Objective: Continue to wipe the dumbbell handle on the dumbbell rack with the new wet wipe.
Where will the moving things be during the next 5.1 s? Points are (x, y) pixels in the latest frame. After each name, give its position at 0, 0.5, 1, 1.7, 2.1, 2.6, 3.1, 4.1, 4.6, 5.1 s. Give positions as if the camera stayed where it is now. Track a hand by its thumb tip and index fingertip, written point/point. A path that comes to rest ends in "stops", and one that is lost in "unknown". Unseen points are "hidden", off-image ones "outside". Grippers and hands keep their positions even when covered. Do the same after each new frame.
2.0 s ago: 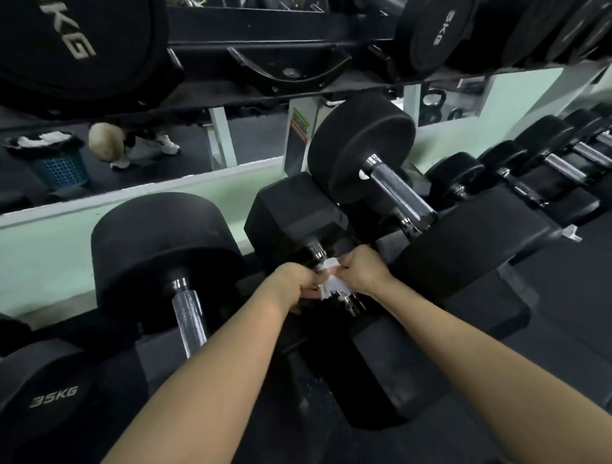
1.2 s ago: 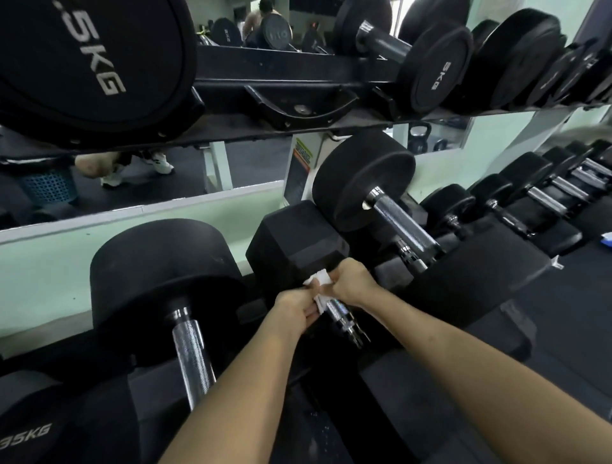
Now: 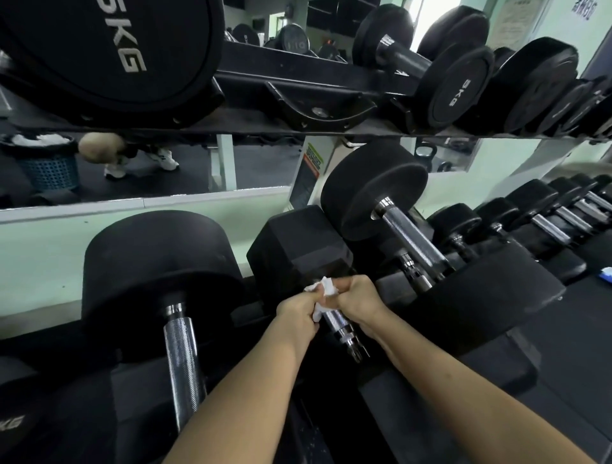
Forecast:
white wet wipe: (323, 293) (323, 290) (328, 305) (331, 316) (322, 301) (340, 337) (336, 306) (596, 209) (514, 226) (438, 263)
left hand: (325, 285)/(327, 292) (326, 289)/(322, 286) (335, 302)/(332, 295) (309, 333)/(315, 316) (307, 289)/(312, 293) (340, 325)/(332, 326) (338, 309)/(321, 294) (577, 196)/(558, 204) (502, 216)/(491, 223) (426, 257)/(420, 261)
right hand: (318, 302)/(312, 290) (327, 306)/(318, 297) (329, 319)/(333, 325) (355, 305)/(353, 304) (325, 304)/(319, 309) (352, 334)/(353, 344) (358, 314)/(340, 316) (608, 197)/(583, 197) (531, 221)/(520, 229) (452, 257)/(440, 258)

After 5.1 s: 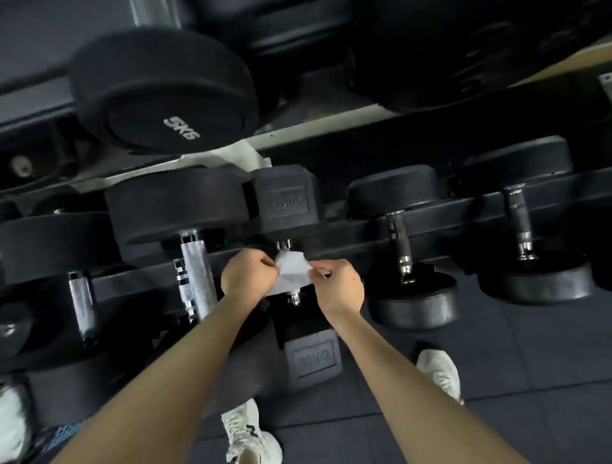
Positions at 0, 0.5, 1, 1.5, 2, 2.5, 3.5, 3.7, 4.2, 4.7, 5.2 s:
white wet wipe: (292, 272) (290, 271) (287, 248) (288, 246) (288, 250) (291, 293) (290, 287) (296, 276) (293, 263) (295, 289) (393, 268)
left hand: (276, 265)/(276, 262) (279, 263)/(280, 258) (288, 248)/(279, 246) (287, 244)/(284, 245) (290, 253)/(280, 246) (293, 297)/(289, 287) (296, 288)/(287, 281) (296, 275)/(288, 267) (291, 254)/(285, 252) (292, 278)/(285, 273) (372, 263)/(367, 260)
right hand: (313, 268)/(309, 260) (301, 267)/(302, 261) (282, 253)/(288, 250) (281, 251)/(285, 247) (286, 254)/(286, 252) (292, 295)/(294, 288) (277, 301)/(291, 293) (286, 286)/(294, 282) (280, 269)/(287, 262) (293, 295)/(300, 299) (408, 272)/(407, 280)

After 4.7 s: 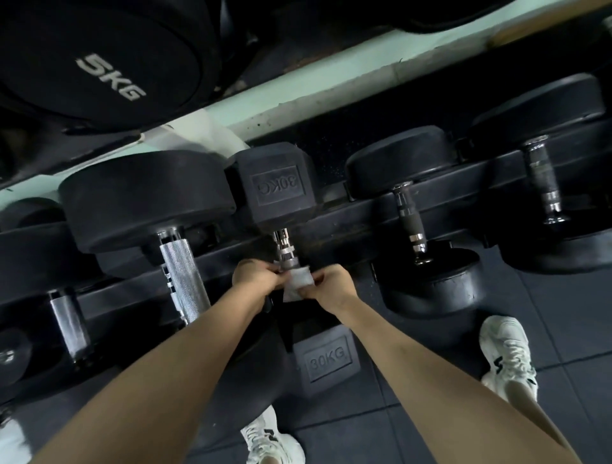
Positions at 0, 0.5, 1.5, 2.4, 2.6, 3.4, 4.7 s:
white wet wipe: (297, 283) (405, 247) (405, 212) (410, 218) (404, 204) (407, 213) (415, 243)
left hand: (293, 271)/(285, 267) (381, 244)/(375, 241) (409, 208)/(405, 205) (402, 216)/(401, 221) (392, 200)/(397, 197) (405, 215)/(405, 223) (420, 258)/(406, 252)
right hand: (295, 290)/(304, 293) (424, 250)/(424, 260) (397, 204)/(398, 204) (409, 211)/(408, 210) (397, 196)/(397, 199) (404, 206)/(403, 210) (413, 252)/(423, 254)

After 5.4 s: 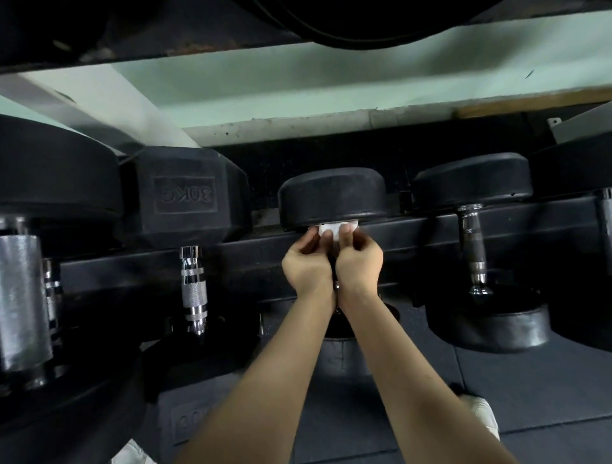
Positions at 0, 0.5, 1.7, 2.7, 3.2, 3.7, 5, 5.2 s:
white wet wipe: (337, 230) (337, 232) (558, 278) (466, 237) (462, 234) (466, 258) (467, 273) (471, 272)
left hand: (321, 233)/(326, 230) (325, 234)/(328, 231) (539, 269)/(535, 265) (461, 229)/(449, 226) (458, 217)/(449, 218) (473, 271)/(461, 276) (477, 273)/(454, 269) (480, 274)/(465, 268)
right hand: (341, 226)/(328, 236) (338, 230)/(333, 237) (579, 261)/(574, 266) (467, 226)/(466, 221) (461, 216)/(459, 217) (472, 281)/(469, 271) (469, 286)/(474, 277) (470, 284)/(476, 277)

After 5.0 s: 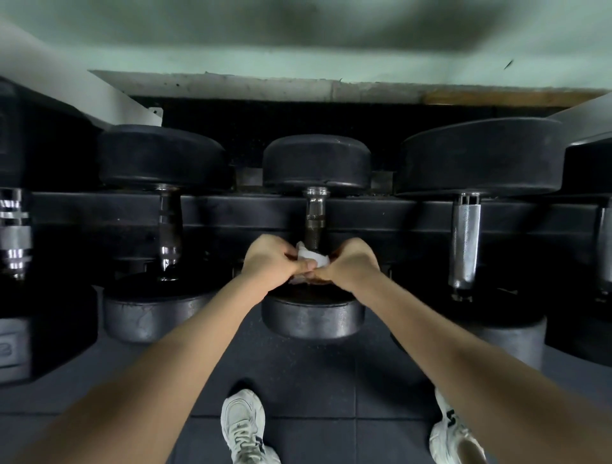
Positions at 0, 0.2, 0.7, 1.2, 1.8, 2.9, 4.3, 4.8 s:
white wet wipe: (311, 261) (313, 260) (318, 223) (316, 211) (316, 233) (522, 254) (467, 236) (462, 240)
left hand: (317, 262)/(305, 256) (318, 263)/(312, 256) (308, 209)/(304, 210) (306, 209)/(310, 205) (319, 223)/(316, 219) (489, 245)/(483, 255) (466, 224)/(473, 221) (463, 233)/(447, 232)
right hand: (304, 274)/(321, 266) (306, 272)/(319, 266) (333, 216)/(338, 205) (326, 212)/(323, 205) (317, 227)/(324, 223) (546, 261)/(551, 247) (462, 226)/(461, 229) (465, 232)/(464, 234)

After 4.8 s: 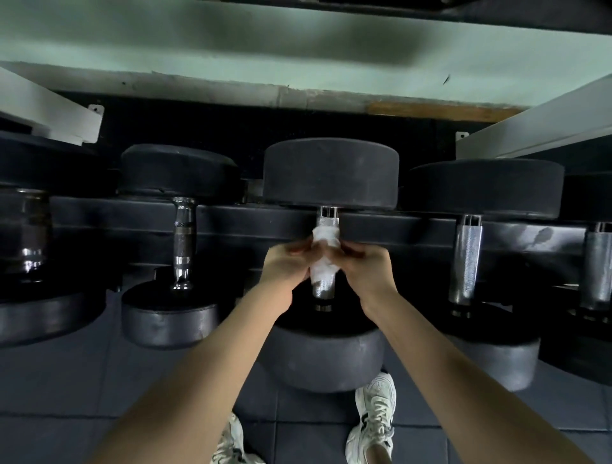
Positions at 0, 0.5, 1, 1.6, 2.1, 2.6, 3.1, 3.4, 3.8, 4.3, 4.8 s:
white wet wipe: (325, 251) (323, 280) (325, 287) (329, 291) (334, 252) (329, 275) (325, 240) (329, 221) (328, 231) (421, 281) (491, 267)
left hand: (326, 244)/(320, 242) (326, 286)/(325, 271) (329, 284)/(313, 282) (320, 281)/(324, 263) (316, 234)/(308, 234) (323, 266)/(322, 254) (315, 226)/(304, 238) (326, 207)/(325, 224) (323, 208)/(323, 227) (368, 261)/(368, 269) (460, 243)/(456, 241)
right hand: (322, 244)/(325, 245) (317, 293)/(319, 278) (328, 293)/(339, 297) (335, 272)/(342, 250) (348, 227)/(346, 231) (329, 265)/(322, 252) (326, 245)/(334, 236) (330, 206)/(332, 213) (324, 213)/(329, 218) (431, 277)/(431, 265) (506, 262)/(498, 254)

